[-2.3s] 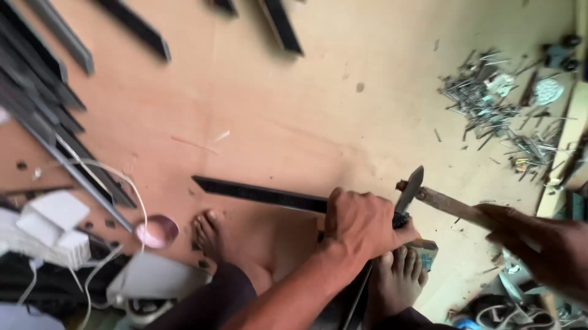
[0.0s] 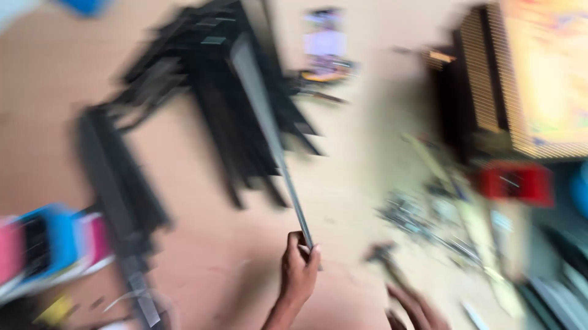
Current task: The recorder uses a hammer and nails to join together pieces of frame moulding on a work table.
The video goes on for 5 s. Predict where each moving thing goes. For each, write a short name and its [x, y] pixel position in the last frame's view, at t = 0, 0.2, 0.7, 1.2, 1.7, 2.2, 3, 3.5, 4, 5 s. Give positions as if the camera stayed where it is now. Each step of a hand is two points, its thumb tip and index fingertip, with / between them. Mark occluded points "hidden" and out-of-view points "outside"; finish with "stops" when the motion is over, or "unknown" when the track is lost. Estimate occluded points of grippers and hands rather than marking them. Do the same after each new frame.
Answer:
wooden-handled hammer: [397, 278] [408, 287] [441, 314] stops
long black moulding strip: [277, 156] outside outside outside [515, 174] [362, 320] outside outside outside outside
short black moulding strip: hidden hidden hidden hidden [421, 193] [304, 253] [302, 276] [305, 304] [312, 297] [314, 295]
left hand: [316, 248]/[306, 240] [346, 267]/[349, 257] [375, 281]/[380, 253] [406, 303]/[412, 277] [420, 205]/[439, 195] [365, 210]/[360, 217] [387, 269]/[370, 263] [391, 314]/[390, 297] [398, 314]/[392, 302] [395, 317]/[385, 308]
right hand: [399, 313]/[402, 288] [422, 311]/[428, 271] outside/[569, 320] outside outside [383, 283]/[372, 279] [382, 322]/[387, 309] [382, 326]/[386, 314] [407, 303]/[399, 301] [403, 301]/[398, 307]

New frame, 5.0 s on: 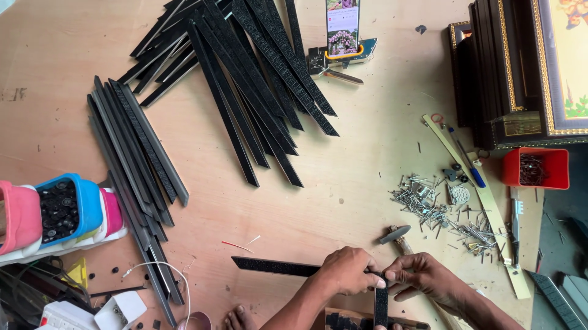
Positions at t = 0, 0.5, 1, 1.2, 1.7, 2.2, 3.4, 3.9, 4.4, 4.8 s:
long black moulding strip: [380, 310] [379, 314] outside outside outside outside [381, 329] outside stops
short black moulding strip: [305, 270] [304, 272] [308, 279] [308, 278] [309, 279] [308, 279] [306, 282] [304, 294] stops
small metal nail: hidden hidden hidden hidden hidden hidden [407, 243] [378, 282] stops
left hand: [383, 287]/[374, 280] [395, 306]/[350, 290] [398, 295]/[363, 297] [399, 294]/[362, 298] [399, 296]/[364, 299] [398, 296]/[362, 300] [394, 297]/[358, 298] [397, 306]/[361, 310] [398, 305]/[362, 312] [394, 300]/[362, 309]
right hand: [390, 273]/[386, 280] [389, 274]/[387, 280] [412, 272]/[402, 265] [458, 230]/[452, 221] [482, 230]/[481, 227] [433, 235]/[434, 228] [423, 251]/[412, 241] [381, 278]/[382, 283] [381, 280]/[381, 281] [405, 279]/[408, 260]

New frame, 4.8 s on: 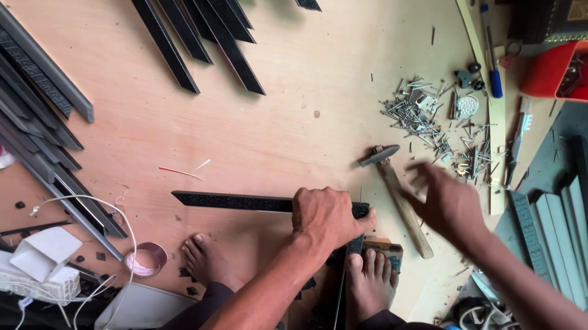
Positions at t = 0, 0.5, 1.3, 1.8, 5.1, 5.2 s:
wooden-handled hammer: [401, 200] [463, 142] [422, 189] [425, 188] [449, 214] [449, 214]
long black moulding strip: [350, 261] [345, 264] [336, 271] [340, 280] hidden hidden
long black moulding strip: hidden hidden hidden hidden [176, 9] outside
left hand: [374, 212]/[336, 218] [374, 213]/[332, 223] [374, 214]/[337, 222] [377, 216]/[341, 228] [260, 121]/[281, 123] [303, 157]/[322, 157]
right hand: [392, 192]/[399, 169] [476, 176]/[464, 156] [357, 262]/[363, 256] [438, 202]/[441, 188] [426, 149]/[435, 110] [415, 129]/[420, 71]

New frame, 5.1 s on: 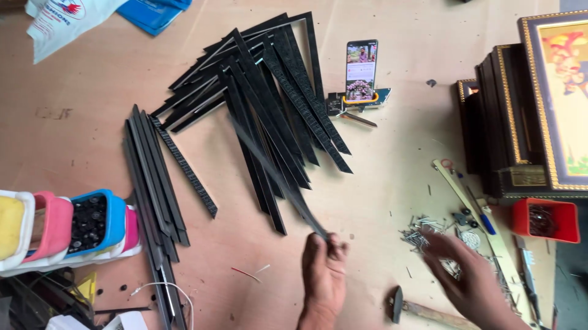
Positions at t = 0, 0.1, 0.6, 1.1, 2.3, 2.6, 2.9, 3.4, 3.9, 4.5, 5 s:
long black moulding strip: [280, 181] [312, 177] [461, 292] outside outside outside outside outside outside outside outside
short black moulding strip: hidden hidden hidden hidden [341, 250] [374, 238] [318, 277] [313, 291] [311, 300] [318, 307] [315, 313]
left hand: [316, 236]/[327, 239] [343, 256]/[355, 259] [330, 255]/[336, 256] [397, 280]/[401, 283] [376, 207]/[373, 223] [400, 233]/[381, 253] [399, 268]/[387, 264] [386, 315]/[386, 302] outside/[383, 320] outside outside
right hand: [427, 263]/[427, 237] [406, 239]/[404, 210] outside outside [413, 289]/[400, 284] [422, 280]/[407, 282] [398, 311]/[387, 312] outside outside [405, 326]/outside outside

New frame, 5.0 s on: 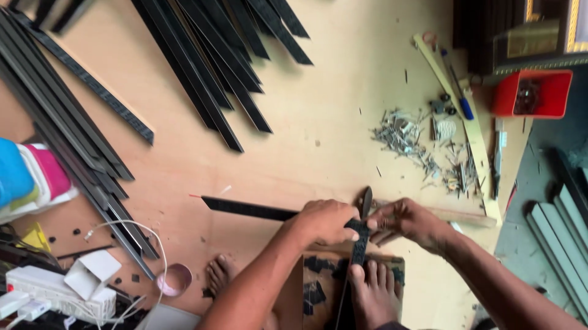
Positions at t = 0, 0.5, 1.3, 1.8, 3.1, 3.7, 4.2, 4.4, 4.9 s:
wooden-handled hammer: [434, 215] [434, 215] [434, 215] [434, 215] [434, 215] [434, 215] [434, 144] [437, 127] [436, 94]
long black moulding strip: [354, 270] [353, 270] [356, 275] [353, 275] [346, 276] [344, 277] [339, 279] [339, 275] [331, 281]
short black moulding strip: [283, 215] [285, 213] [284, 216] [280, 217] [278, 221] [276, 220] [273, 223] [275, 219] [271, 219]
small metal nail: hidden hidden hidden [436, 162] [354, 213] stops
left hand: [356, 241]/[351, 227] [378, 244]/[338, 235] [372, 228]/[337, 233] [369, 228]/[335, 234] [368, 233]/[333, 235] [365, 228]/[332, 234] [362, 223]/[330, 234] [366, 226]/[329, 235] [364, 228]/[334, 235]
right hand: [373, 224]/[365, 225] [369, 223]/[365, 226] [427, 162]/[428, 157] [449, 161]/[443, 157] [356, 210]/[353, 205] [383, 211]/[378, 180] [452, 189]/[445, 168] [372, 262]/[375, 252] [354, 278]/[358, 271]

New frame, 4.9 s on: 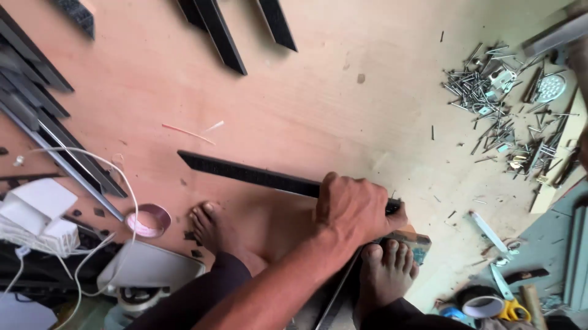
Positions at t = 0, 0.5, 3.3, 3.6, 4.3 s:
wooden-handled hammer: [571, 46] [513, 137] [426, 149] [426, 149] hidden
long patterned black moulding strip: [75, 15] [75, 15] outside outside outside
left hand: [407, 221]/[364, 218] [407, 219]/[366, 220] outside/[121, 3] [225, 39]/[230, 31] [312, 34]/[310, 12]

